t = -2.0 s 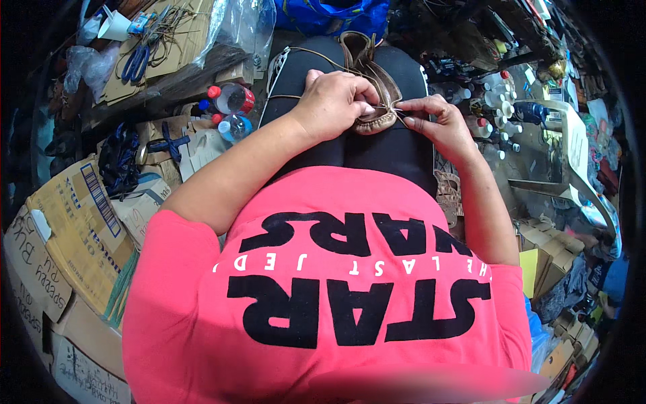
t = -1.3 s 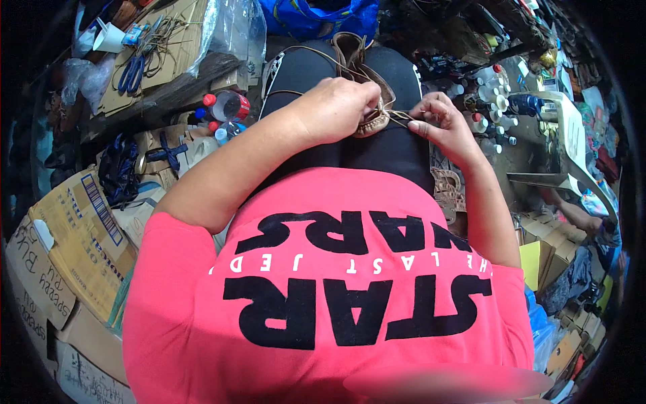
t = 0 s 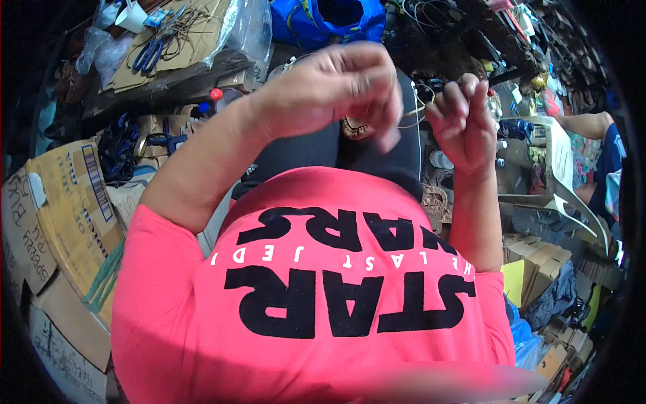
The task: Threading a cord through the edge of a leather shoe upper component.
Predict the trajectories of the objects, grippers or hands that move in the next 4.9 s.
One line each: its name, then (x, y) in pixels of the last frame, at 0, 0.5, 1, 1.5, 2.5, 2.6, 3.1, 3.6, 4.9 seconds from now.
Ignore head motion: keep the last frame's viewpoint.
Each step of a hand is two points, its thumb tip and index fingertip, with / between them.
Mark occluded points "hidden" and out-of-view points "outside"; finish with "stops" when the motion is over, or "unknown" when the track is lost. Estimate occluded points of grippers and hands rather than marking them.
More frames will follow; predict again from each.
brown leather shoe upper: (355, 127) (355, 127) (362, 116) (364, 115) (368, 101) (363, 99) (363, 99) (365, 112) (367, 114)
long tan cord: (414, 113) (382, 115) (390, 118) (384, 120) (384, 127) (370, 120) (366, 108) (399, 128) (394, 128)
thin metal needle: hidden (519, 223) (392, 110) (393, 114) (394, 124) hidden hidden hidden (395, 123)
left hand: (380, 84)/(378, 98) (90, 73)/(84, 75) (375, 110)/(380, 103) (374, 118)/(383, 116) (354, 123)/(356, 108) (317, 126)/(313, 115) (269, 18)/(258, 44) (368, 96)/(370, 87) (379, 112)/(389, 113)
right hand: (483, 90)/(469, 98) (521, 223)/(522, 223) (405, 120)/(400, 109) (392, 129)/(392, 122) (410, 129)/(406, 127) (478, 136)/(467, 136) (455, 195)/(458, 194) (441, 123)/(441, 115) (412, 136)/(403, 125)

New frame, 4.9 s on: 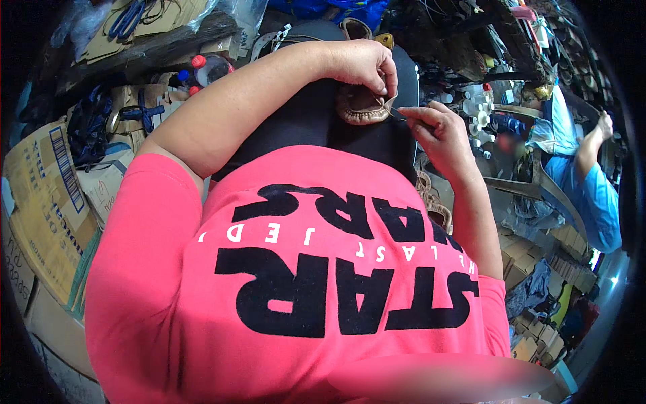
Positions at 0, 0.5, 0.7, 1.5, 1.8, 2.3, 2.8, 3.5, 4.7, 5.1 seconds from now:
brown leather shoe upper: (365, 95) (363, 98) (363, 97) (370, 81) (371, 81) (377, 83) (379, 82) (388, 87) (401, 83) (394, 87)
long tan cord: (394, 114) (391, 108) (386, 105) (369, 96) (370, 93) (378, 105) (379, 105) (381, 104) (398, 108) (383, 102)
left hand: (380, 96)/(390, 97) (375, 101)/(392, 99) (373, 100)/(388, 99) (338, 94)/(350, 91) (336, 92)/(344, 88) (349, 94)/(361, 92) (350, 94)/(361, 94) (358, 100)/(362, 93) (370, 101)/(369, 99) (315, 77)/(318, 76)
right hand: (412, 125)/(404, 112) (409, 115)/(399, 106) (397, 115)/(394, 107) (397, 133)/(387, 113) (396, 133)/(386, 112) (399, 131)/(389, 112) (407, 122)/(389, 106) (392, 115)/(388, 100) (429, 97)/(434, 94) (421, 119)/(417, 115)

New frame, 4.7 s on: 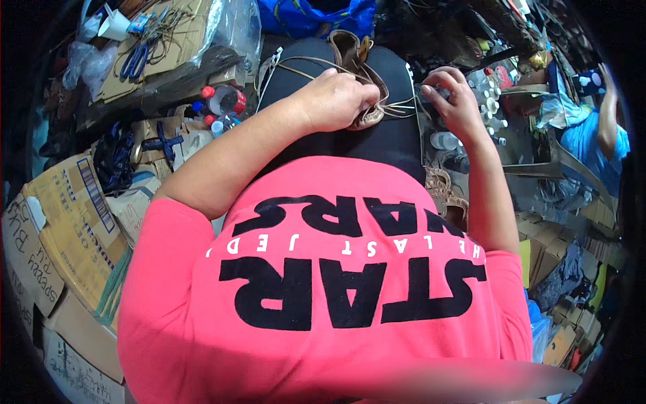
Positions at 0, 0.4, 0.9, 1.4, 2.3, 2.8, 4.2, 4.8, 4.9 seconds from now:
brown leather shoe upper: (369, 79) (359, 83) (359, 83) (359, 83) (364, 89) (358, 108) (357, 82) (349, 75) (346, 67)
long tan cord: (396, 107) (381, 103) (392, 110) (376, 100) (382, 106) (380, 115) (373, 99) (343, 102) (342, 99)
left hand: (367, 105)/(367, 103) (312, 91)/(315, 90) (347, 114)/(346, 122) (135, 49)/(130, 39) (369, 103)/(378, 102) (360, 111)/(375, 106) (263, 12)/(261, 25) (321, 39)/(309, 32) (304, 32)/(297, 26)
right hand: (424, 91)/(429, 87) (422, 114)/(418, 111) (436, 113)/(429, 115) (501, 184)/(503, 178) (393, 115)/(388, 105) (400, 114)/(385, 113) (479, 114)/(484, 92) (363, 113)/(373, 100) (366, 108)/(381, 105)

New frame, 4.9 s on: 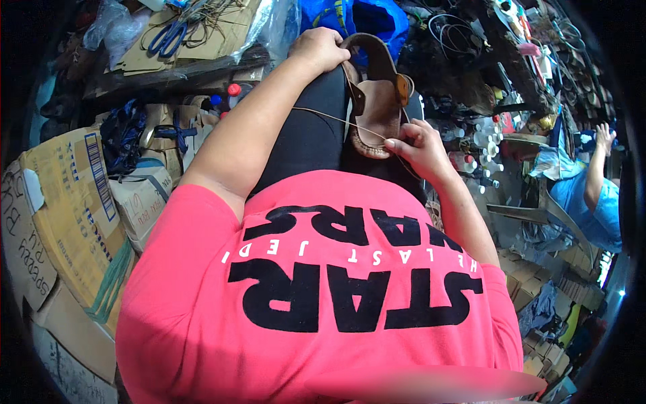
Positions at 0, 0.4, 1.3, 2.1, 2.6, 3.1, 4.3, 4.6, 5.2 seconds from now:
brown leather shoe upper: (376, 99) (380, 87) (381, 124) (382, 123) (383, 123) (384, 122) (384, 103) stops
long tan cord: (367, 130) (370, 112) (337, 54) (403, 133) (404, 130) (403, 129) (396, 130) stops
left hand: (343, 55)/(336, 46) (361, 48)/(359, 34) (402, 114)/(406, 107) (402, 121)/(403, 119) (400, 123)/(405, 121) (391, 126)/(403, 124) (372, 122)/(383, 122) (375, 124)/(385, 123) (377, 127)/(378, 122)
right hand: (388, 143)/(401, 143) (393, 120)/(399, 133) (402, 127)/(416, 117) (430, 145)/(425, 135) (422, 138)/(417, 130) (422, 138)/(412, 128) (418, 136)/(406, 128) (421, 138)/(404, 128) (406, 136)/(401, 123)

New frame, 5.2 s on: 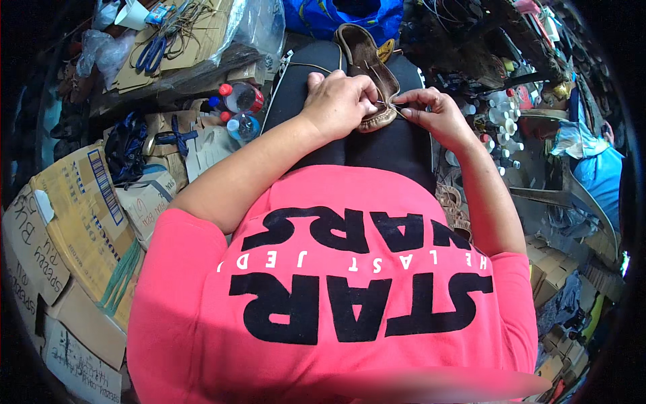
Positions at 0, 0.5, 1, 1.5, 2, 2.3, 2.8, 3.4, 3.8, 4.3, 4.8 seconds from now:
brown leather shoe upper: (373, 77) (376, 83) (385, 80) (371, 83) (368, 78) (368, 78) (375, 117) (378, 105) (370, 108) (368, 87) (368, 87)
long tan cord: (391, 105) (397, 113) (409, 113) (390, 116) (364, 87) (388, 109) (401, 111) (395, 112) (381, 115) (380, 112) (384, 106)
thin metal needle: hidden hidden hidden hidden hidden (507, 161) (405, 103) (400, 110) hidden hidden hidden
left hand: (370, 108)/(370, 102) (362, 109)/(362, 107) (381, 113)/(382, 111) (344, 113)/(352, 112) (395, 149)/(382, 156) (128, 84)/(123, 82) (387, 106)/(394, 94) (381, 114)/(392, 111) (379, 111)/(387, 105) (295, 100)/(282, 100) (247, 31)/(243, 61)
right hand: (403, 114)/(395, 101) (413, 117)/(415, 112) (438, 92)/(441, 86) (420, 116)/(416, 114) (408, 101)/(403, 102) (513, 173)/(514, 169) (423, 109)/(416, 100) (411, 119)/(406, 113) (409, 121)/(401, 119) (523, 137)/(514, 128) (478, 167)/(485, 175)

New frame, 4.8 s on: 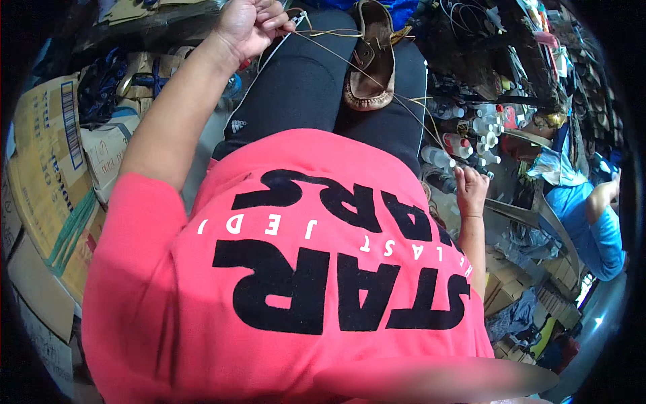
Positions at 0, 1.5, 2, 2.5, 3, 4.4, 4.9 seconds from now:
brown leather shoe upper: (371, 61) (388, 58) (378, 81) (376, 79) (377, 78) (384, 54) (385, 57)
long tan cord: (382, 86) (339, 54) (363, 78) (396, 95) (396, 98) (388, 91) (390, 95)
thin metal needle: hidden hidden hidden (441, 118) (407, 100) hidden hidden
left hand: outside/(252, 6) (370, 18)/(369, 1) (402, 88)/(401, 79) (401, 85)/(400, 80) (393, 85)/(403, 89) (350, 72)/(376, 69) (360, 79)/(376, 81)
right hand: (456, 169)/(461, 178) (398, 90)/(412, 95) (399, 102)/(411, 110) (441, 131)/(449, 149) (427, 119)/(417, 105) (408, 119)/(401, 101) (418, 111)/(401, 96)

